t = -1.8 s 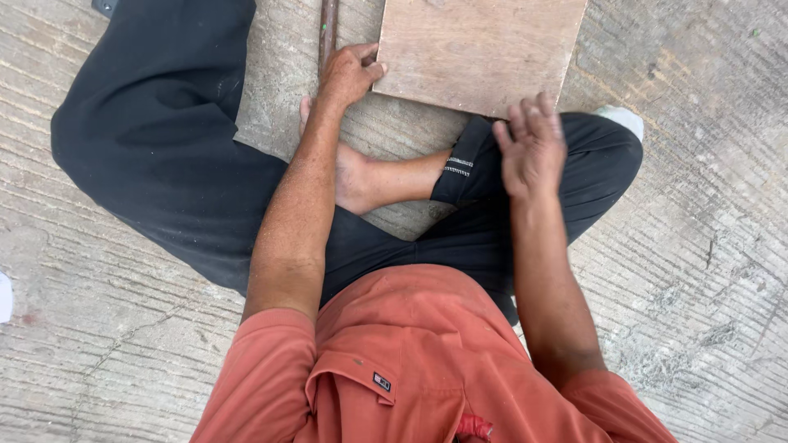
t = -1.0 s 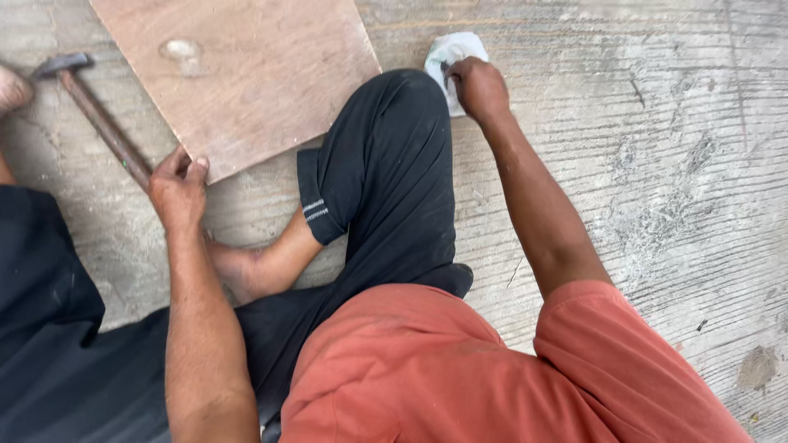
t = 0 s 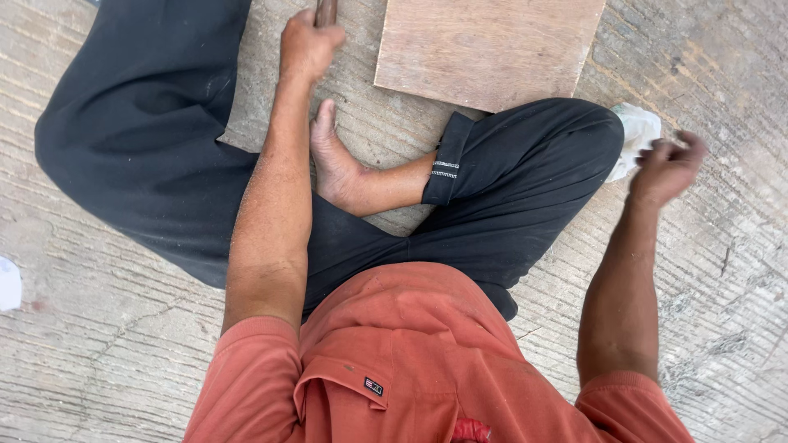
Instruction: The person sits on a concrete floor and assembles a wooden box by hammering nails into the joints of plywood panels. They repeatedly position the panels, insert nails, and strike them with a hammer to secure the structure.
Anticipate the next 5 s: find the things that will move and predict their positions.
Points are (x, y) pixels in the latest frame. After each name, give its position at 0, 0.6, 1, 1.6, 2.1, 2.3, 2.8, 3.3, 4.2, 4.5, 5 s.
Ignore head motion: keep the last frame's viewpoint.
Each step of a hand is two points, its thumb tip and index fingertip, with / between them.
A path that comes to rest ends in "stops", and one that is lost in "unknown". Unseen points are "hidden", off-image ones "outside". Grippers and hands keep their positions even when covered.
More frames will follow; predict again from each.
hammer with rusty brown handle: (326, 7) (281, 79) (315, 115) (324, 117) (338, 117) (340, 116) (363, 124) (369, 116) (323, 97) (327, 99) (338, 103)
small metal nail: hidden (441, 87) (394, 77) (386, 74) (383, 73) (382, 74) (382, 77) hidden hidden hidden hidden
left hand: (339, 39)/(329, 31) (328, 151)/(313, 121) (340, 177)/(332, 163) (346, 175)/(337, 164) (357, 176)/(342, 152) (359, 176)/(340, 149) (373, 174)/(351, 150) (374, 168)/(352, 144) (348, 155)/(322, 131) (351, 159)/(324, 134) (357, 159)/(330, 130)
right hand: (665, 142)/(672, 132) (443, 83)/(441, 77) (396, 74)/(394, 64) (386, 72)/(383, 68) (384, 73)/(382, 68) (384, 74)/(383, 68) (387, 79)/(385, 44) (385, 80)/(388, 37) (387, 115)/(390, 114) (369, 103)/(373, 99) (362, 104)/(364, 100)

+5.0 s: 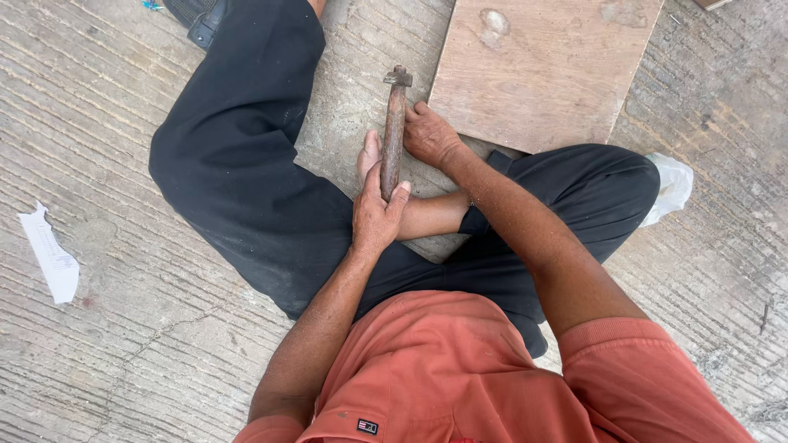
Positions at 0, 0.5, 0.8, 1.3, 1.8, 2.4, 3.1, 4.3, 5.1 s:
hammer with rusty brown handle: (394, 135) (387, 134) (391, 138) (394, 139) (396, 139) (408, 149) (412, 151) (415, 148) (422, 146)
small metal nail: hidden hidden (460, 124) (438, 113) (435, 113) (431, 116) (429, 117) hidden hidden
left hand: (407, 185)/(384, 159) (404, 185)/(380, 159) (406, 186)/(383, 162) (408, 186)/(384, 162) (410, 187)/(384, 161) (412, 192)/(394, 170) (415, 191)/(394, 171) (419, 188)/(397, 164) (419, 191)/(402, 165)
right hand: (410, 139)/(412, 135) (463, 135)/(461, 131) (463, 128)/(462, 119) (439, 113)/(439, 109) (435, 113)/(434, 108) (432, 118)/(436, 89) (428, 120)/(437, 87) (456, 118)/(449, 82) (457, 119)/(449, 81)

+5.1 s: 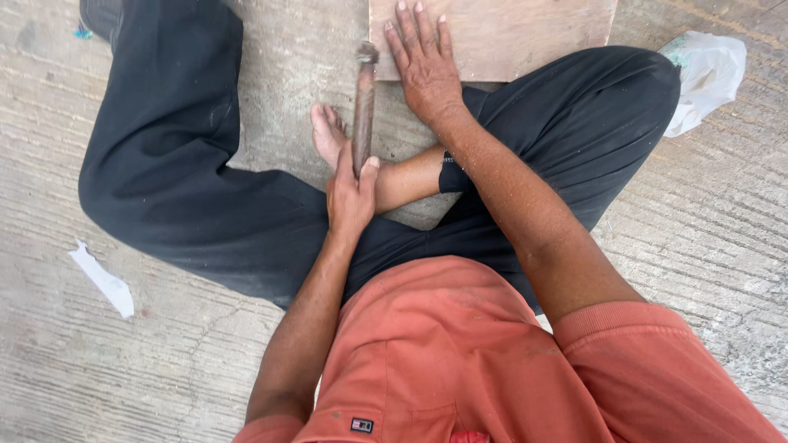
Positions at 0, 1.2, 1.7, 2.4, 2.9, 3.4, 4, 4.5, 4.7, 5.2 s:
hammer with rusty brown handle: (363, 113) (366, 120) (325, 98) (331, 123) (328, 124) (348, 118) (365, 128) stops
left hand: (371, 167)/(349, 140) (372, 159)/(347, 137) (346, 146)/(329, 126) (353, 139)/(357, 136) (353, 149)/(355, 142) (373, 149)/(367, 133) (392, 158)/(381, 147) stops
right hand: (412, 62)/(385, 21) (412, 63)/(385, 22) (410, 73)/(381, 36) (376, 54)/(357, 27) (401, 101)/(391, 86) (418, 64)/(414, 24) (663, 90)/(672, 81) (653, 87)/(662, 80) (681, 70)/(681, 72) (718, 75)/(720, 78)

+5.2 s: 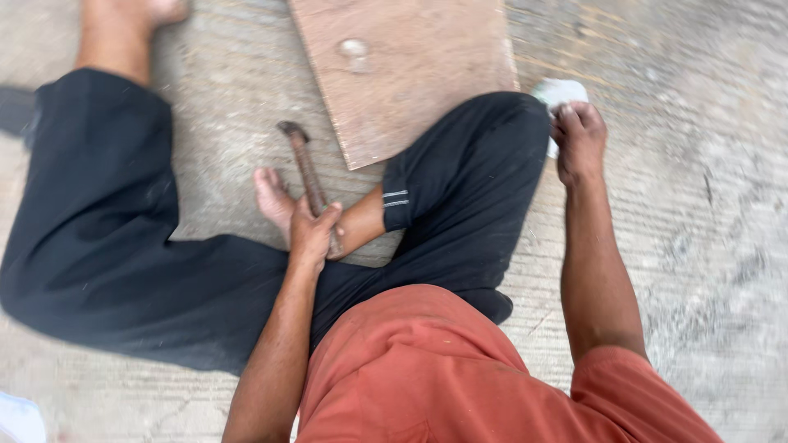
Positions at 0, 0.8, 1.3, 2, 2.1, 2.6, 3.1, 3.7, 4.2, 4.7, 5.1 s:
hammer with rusty brown handle: (309, 181) (303, 177) (302, 174) (303, 174) (303, 174) (303, 145) (317, 135) (302, 117) (319, 127) stops
left hand: (338, 203)/(327, 197) (332, 203)/(317, 189) (330, 201)/(315, 188) (333, 202)/(316, 187) (333, 202)/(316, 188) (333, 197)/(299, 168) (332, 180)/(312, 161) (320, 181)/(295, 154) (329, 187)/(302, 158) (323, 183)/(299, 157) (321, 179)/(298, 154)
right hand: (570, 107)/(572, 109) (499, 65)/(494, 60) (332, 87)/(330, 82) (326, 90)/(326, 88) (327, 90)/(326, 88) (324, 93)/(320, 86) (331, 96)/(321, 60) (355, 73)/(345, 38) (351, 71)/(339, 38) stops

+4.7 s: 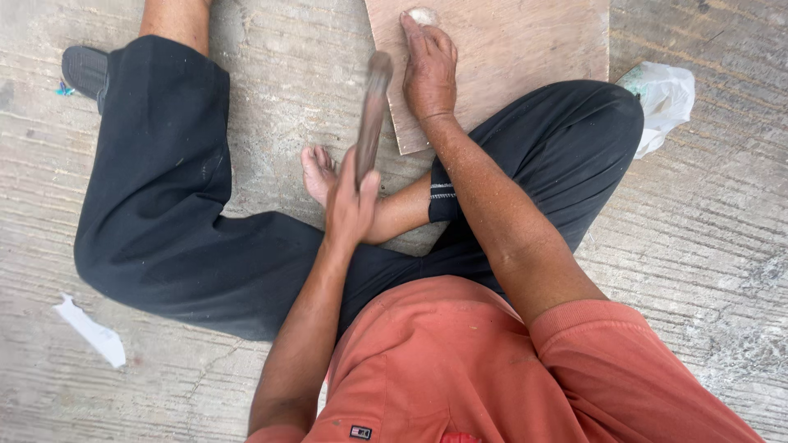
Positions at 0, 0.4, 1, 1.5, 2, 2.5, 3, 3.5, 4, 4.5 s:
hammer with rusty brown handle: (371, 121) (372, 118) (370, 125) (378, 116) (335, 153) (340, 156) (338, 154) stops
small metal nail: hidden hidden hidden hidden hidden hidden hidden (657, 107) (636, 90) (407, 3)
left hand: (372, 175)/(350, 144) (371, 170)/(349, 140) (375, 177)/(350, 142) (377, 169)/(356, 144) (352, 168)/(326, 151) (365, 172)/(358, 167) (366, 169)/(362, 167) (366, 168)/(361, 165) (368, 169)/(363, 167) (366, 165)/(360, 172)
right hand: (417, 48)/(405, 10) (416, 49)/(405, 13) (422, 51)/(404, 14) (425, 52)/(408, 13) (593, 91)/(599, 79) (629, 97)/(634, 98) (615, 111)/(623, 111) (657, 108)/(662, 103) (636, 90)/(638, 81) (412, 1)/outside

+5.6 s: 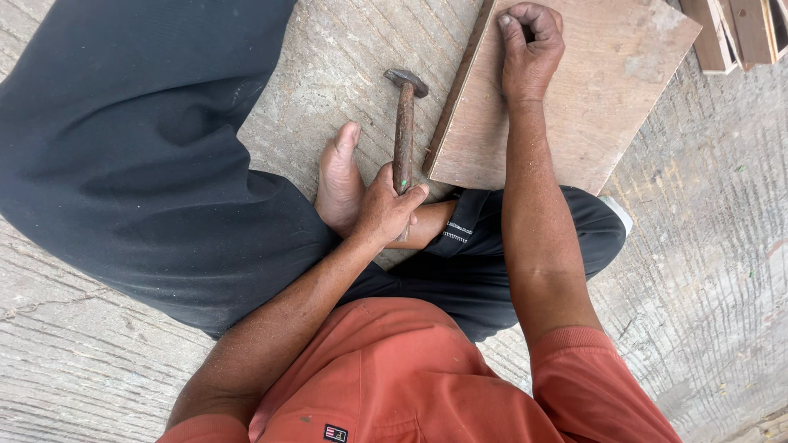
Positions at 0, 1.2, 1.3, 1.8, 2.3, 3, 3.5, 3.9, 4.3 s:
hammer with rusty brown handle: (404, 140) (411, 130) (418, 117) (465, 80) (484, 61) (479, 64) (492, 54) (494, 57) (485, 67)
left hand: (426, 185)/(411, 177) (425, 186)/(405, 157) (428, 181)/(408, 144) (455, 157)/(435, 104) (469, 129)/(448, 84) (466, 125)/(445, 81) (465, 130)/(443, 88) (468, 134)/(454, 81) (469, 135)/(452, 84)
right hand: (503, 17)/(506, 18) (495, 23)/(500, 20) (496, 22)/(500, 20) (495, 25)/outside (497, 27)/outside (504, 28)/outside (544, 44)/outside (539, 43)/outside (543, 46)/outside

